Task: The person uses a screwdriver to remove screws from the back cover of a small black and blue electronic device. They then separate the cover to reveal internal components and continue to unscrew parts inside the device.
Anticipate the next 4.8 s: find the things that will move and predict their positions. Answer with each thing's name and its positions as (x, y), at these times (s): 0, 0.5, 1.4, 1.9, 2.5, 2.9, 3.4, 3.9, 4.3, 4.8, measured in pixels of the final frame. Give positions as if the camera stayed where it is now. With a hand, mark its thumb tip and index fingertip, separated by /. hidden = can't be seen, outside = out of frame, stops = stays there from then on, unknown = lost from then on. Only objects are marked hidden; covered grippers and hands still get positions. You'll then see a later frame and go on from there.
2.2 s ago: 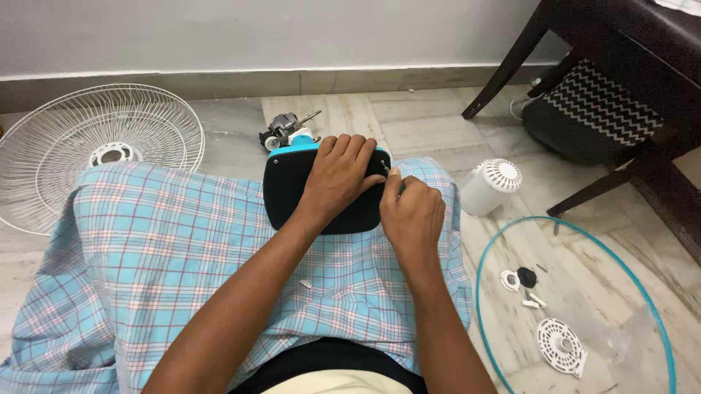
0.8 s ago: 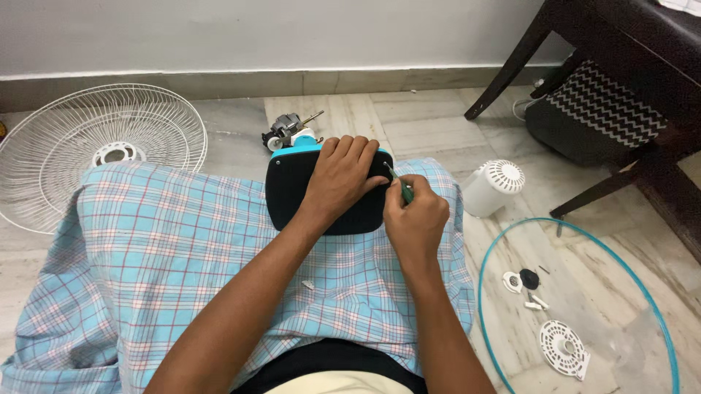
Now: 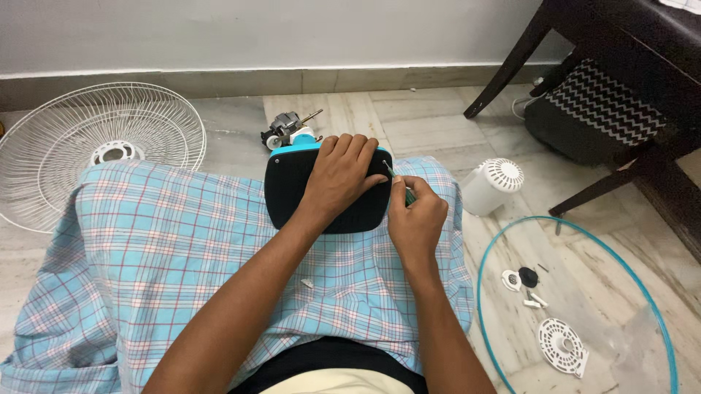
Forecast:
green-handled screwdriver: (403, 187) (400, 187) (399, 185) (399, 181) (399, 175) (393, 167) (394, 166) (392, 164) (393, 165) (411, 167)
left hand: (384, 181)/(372, 141) (385, 181)/(372, 142) (384, 181)/(371, 143) (384, 180)/(372, 142) (383, 178)/(372, 143) (381, 173)/(372, 143) (380, 173)/(372, 143) (377, 173)/(372, 144) (377, 174)/(372, 143) (392, 173)/(395, 146)
right hand: (398, 177)/(397, 182) (393, 177)/(393, 190) (394, 180)/(395, 182) (397, 188)/(389, 180) (386, 166)/(397, 172) (384, 164)/(388, 168) (383, 162)/(389, 166) (384, 166)/(391, 166) (384, 166)/(393, 163) (401, 168)/(400, 170)

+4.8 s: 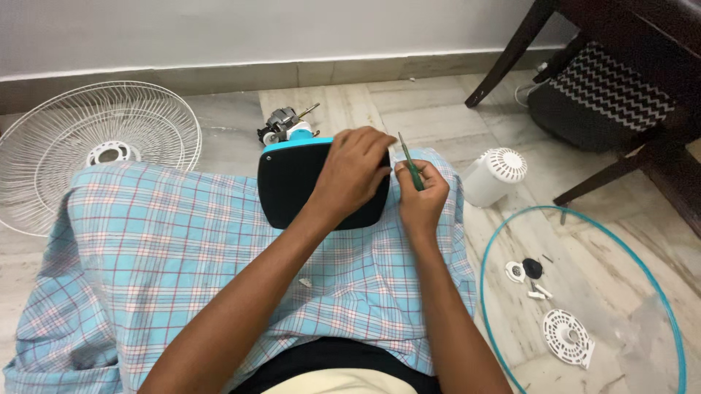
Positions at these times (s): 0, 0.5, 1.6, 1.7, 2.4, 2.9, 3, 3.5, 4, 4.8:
green-handled screwdriver: (411, 163) (488, 204) (535, 274) (534, 273) (530, 247) (378, 176) (328, 172) (260, 197) (276, 198) (276, 197)
left hand: (390, 170)/(392, 142) (462, 202)/(474, 199) (501, 273)/(497, 262) (504, 271)/(500, 262) (517, 243)/(504, 229) (379, 175)/(384, 158) (325, 169)/(331, 156) (233, 165)/(234, 154) (255, 171)/(257, 151) (262, 173)/(261, 153)
right hand: (400, 164)/(399, 166) (477, 208)/(472, 211) (526, 271)/(527, 277) (525, 271)/(525, 276) (540, 247)/(514, 245) (376, 171)/(368, 176) (324, 165)/(316, 172) (252, 179)/(252, 199) (269, 182)/(269, 204) (269, 178)/(271, 198)

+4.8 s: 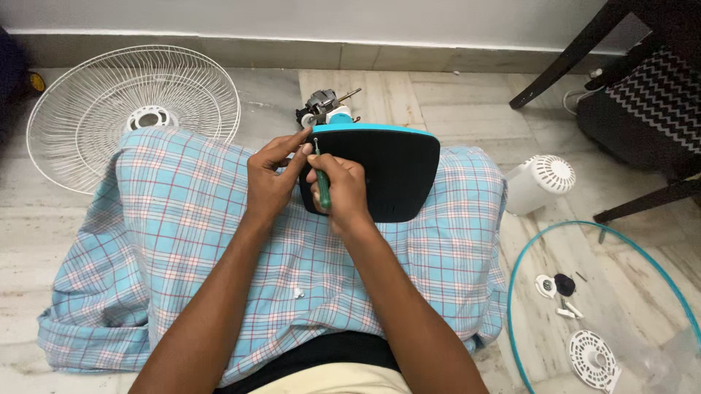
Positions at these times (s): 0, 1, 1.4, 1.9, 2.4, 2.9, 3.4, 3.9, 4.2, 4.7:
black and blue fan base: (370, 172) (373, 173) (372, 173) (372, 172) (372, 173) (374, 173) (375, 175) (364, 168) (349, 171) (348, 163)
green-handled screwdriver: (321, 175) (328, 171) (322, 175) (328, 173) (326, 174) (332, 172) (328, 159) (360, 155) (380, 155) (364, 139)
left hand: (309, 149)/(310, 127) (314, 160)/(316, 132) (314, 161)/(313, 130) (311, 160)/(312, 133) (312, 160)/(313, 131) (316, 162)/(317, 132) (316, 165)/(317, 133) (318, 146)/(314, 142) (310, 128)/(305, 124) (317, 119)/(311, 101)
right hand: (316, 155)/(316, 175) (326, 143)/(312, 154) (320, 146)/(307, 158) (327, 145)/(305, 152) (324, 145)/(309, 152) (322, 144)/(309, 150) (318, 150)/(325, 163) (362, 142)/(350, 139) (375, 156)/(369, 140) (364, 146)/(362, 127)

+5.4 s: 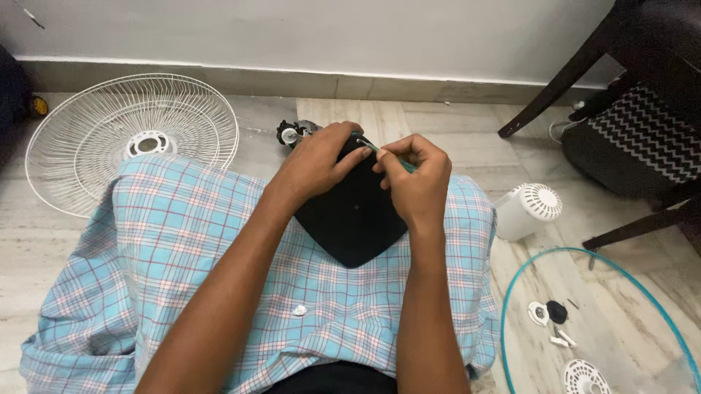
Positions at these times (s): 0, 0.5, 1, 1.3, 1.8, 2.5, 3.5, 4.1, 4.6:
green-handled screwdriver: (390, 158) (387, 161) (385, 159) (385, 159) (373, 146) (375, 150) (377, 154) (386, 152) (384, 151)
right hand: (383, 150)/(384, 152) (380, 157)/(381, 157) (376, 155)/(378, 157) (373, 151)/(376, 155) (372, 134)/(387, 160) (371, 151)/(387, 163) (365, 155)/(374, 155) (377, 150)/(381, 151) (374, 148)/(380, 150)

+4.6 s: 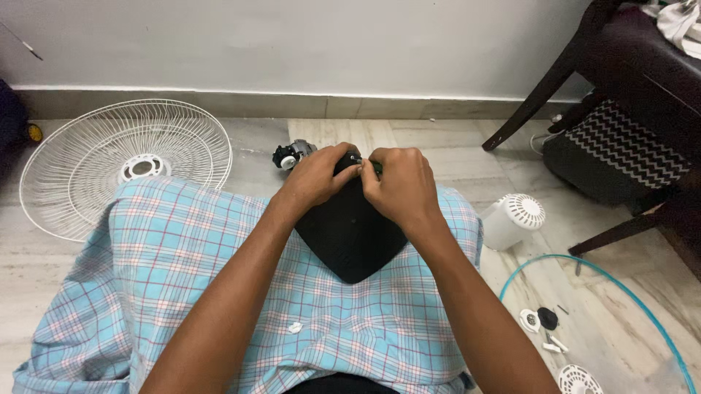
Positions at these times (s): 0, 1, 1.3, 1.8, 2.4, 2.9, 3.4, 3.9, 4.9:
green-handled screwdriver: (376, 166) (375, 164) (368, 158) (365, 157) hidden hidden hidden (378, 158) (365, 160)
right hand: (366, 164)/(372, 166) (367, 160)/(369, 164) (369, 152)/(376, 167) (364, 156)/(375, 167) (371, 175)/(373, 173) (363, 156)/(374, 168) (373, 177)/(370, 172) (362, 155)/(360, 152) (370, 166)/(376, 170)

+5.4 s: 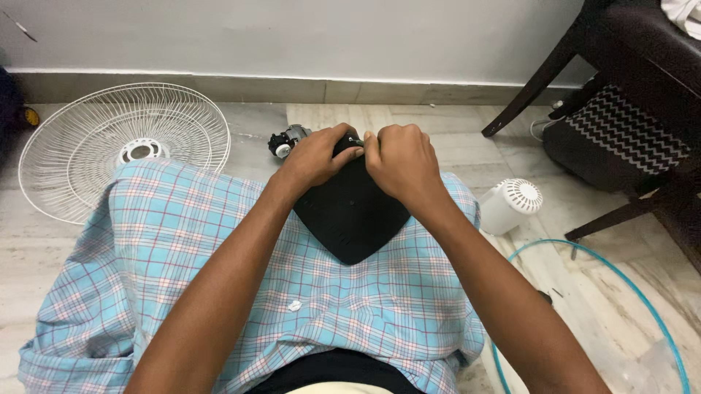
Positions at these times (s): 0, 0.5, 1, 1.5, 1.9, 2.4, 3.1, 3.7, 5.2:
green-handled screwdriver: (364, 142) (376, 143) (368, 145) (367, 145) (364, 148) (380, 144) (369, 149) stops
right hand: (369, 135)/(383, 159) (365, 141)/(373, 150) (371, 131)/(389, 161) (364, 153)/(374, 152) (358, 151)/(359, 148) (368, 136)/(384, 160) (361, 149)/(373, 155) (364, 147)/(373, 151) (372, 151)/(373, 147)

